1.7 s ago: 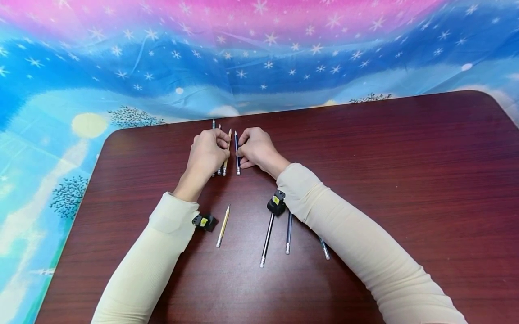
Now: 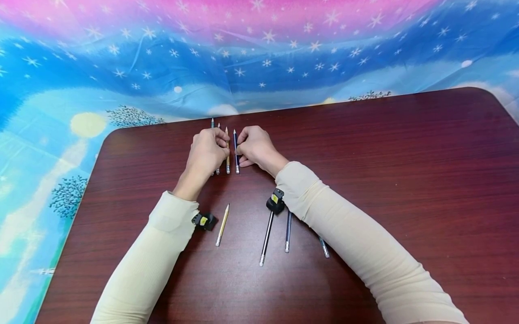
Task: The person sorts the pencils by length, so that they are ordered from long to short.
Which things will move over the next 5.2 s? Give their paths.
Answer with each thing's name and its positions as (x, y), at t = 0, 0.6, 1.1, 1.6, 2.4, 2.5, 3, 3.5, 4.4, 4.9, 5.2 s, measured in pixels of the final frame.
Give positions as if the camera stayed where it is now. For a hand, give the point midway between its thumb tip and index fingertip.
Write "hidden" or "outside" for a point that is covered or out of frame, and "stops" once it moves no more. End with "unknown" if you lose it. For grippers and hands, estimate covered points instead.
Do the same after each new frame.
longer yellow pencil: (228, 151) (227, 151) (209, 159) stops
short teal pencil: (324, 247) (324, 247) (324, 247) (324, 247) (324, 247) (324, 247) (324, 247) (312, 240) (312, 236) stops
left hand: (229, 145) (229, 145) (224, 146) (216, 173) (227, 215) (233, 218) (261, 234) (270, 232) stops
right hand: (239, 149) (239, 148) (240, 148) (274, 157) (315, 192) (317, 197) (320, 218) (316, 224) (318, 227) stops

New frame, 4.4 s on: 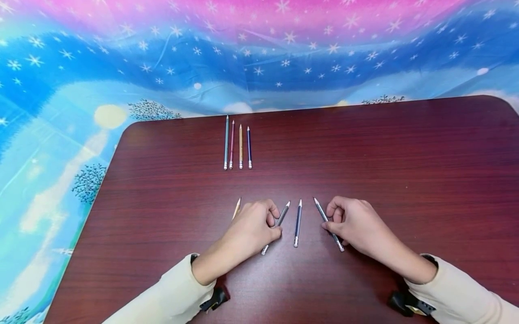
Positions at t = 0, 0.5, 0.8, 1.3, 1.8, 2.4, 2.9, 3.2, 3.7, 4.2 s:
black pencil: (277, 227) (276, 225) (276, 225) (275, 214) (263, 182) (257, 150) (258, 146) (260, 145) stops
short teal pencil: (328, 224) (329, 223) (329, 221) (324, 210) (308, 183) (287, 161) (281, 156) stops
left hand: (281, 227) (279, 227) (278, 227) (278, 213) (268, 176) (258, 143) (260, 139) (262, 139) (263, 141) (263, 143)
right hand: (328, 224) (331, 223) (331, 221) (326, 209) (310, 181) (289, 158) (283, 153) stops

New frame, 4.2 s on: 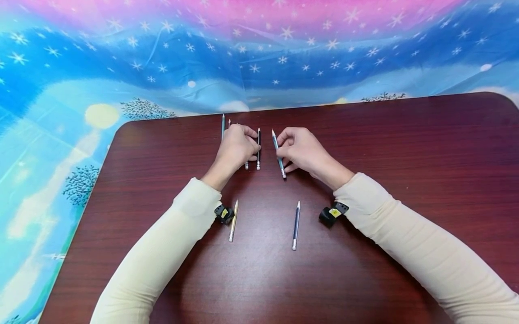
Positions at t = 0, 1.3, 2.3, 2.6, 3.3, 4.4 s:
short teal pencil: (279, 155) (277, 154) (265, 148) stops
right hand: (280, 151) (278, 150) (266, 144) stops

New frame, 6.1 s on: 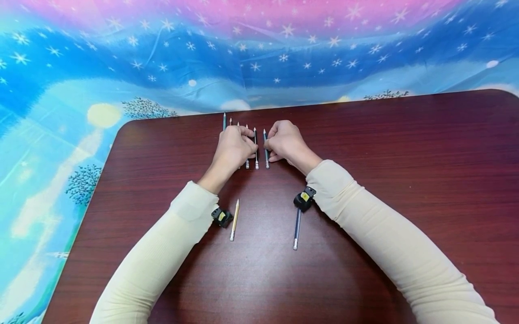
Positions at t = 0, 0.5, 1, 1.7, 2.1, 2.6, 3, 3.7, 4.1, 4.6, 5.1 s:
left hand: (256, 141) (256, 141) (257, 141) (257, 139) (256, 145) (244, 171) (235, 194) (237, 211) (240, 214) stops
right hand: (270, 143) (271, 143) (271, 142) (271, 142) (275, 143) (296, 165) (306, 193) (302, 216) (298, 215) stops

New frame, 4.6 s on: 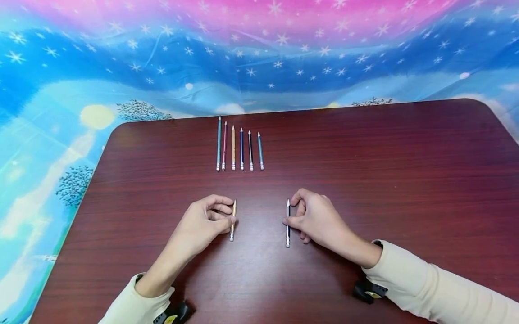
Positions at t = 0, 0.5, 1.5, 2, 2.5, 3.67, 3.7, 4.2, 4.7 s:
short dark blue pencil: (288, 223) (293, 222) (290, 211) (290, 205) (288, 189) (270, 151) stops
short yellow pencil: (233, 221) (234, 221) (237, 217) (236, 212) (237, 198) stops
left hand: (237, 213) (238, 216) (238, 221) (238, 212) (240, 197) stops
right hand: (290, 215) (292, 216) (298, 216) (296, 209) (289, 183) (272, 144) stops

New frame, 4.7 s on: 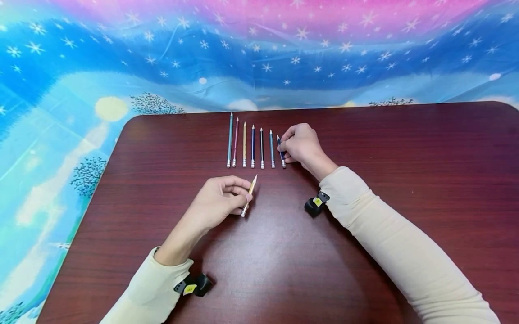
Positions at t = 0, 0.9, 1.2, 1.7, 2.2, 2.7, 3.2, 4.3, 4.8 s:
short yellow pencil: (249, 195) (249, 196) (249, 195) (250, 195) (250, 195) (250, 195) (251, 196) (279, 154) (290, 149)
left hand: (255, 195) (255, 195) (255, 195) (255, 196) (255, 195) (255, 195) (255, 196) (283, 153) (295, 147)
right hand: (282, 146) (285, 144) (285, 144) (286, 144) (286, 144) (285, 144) (286, 144) (304, 152) (321, 160)

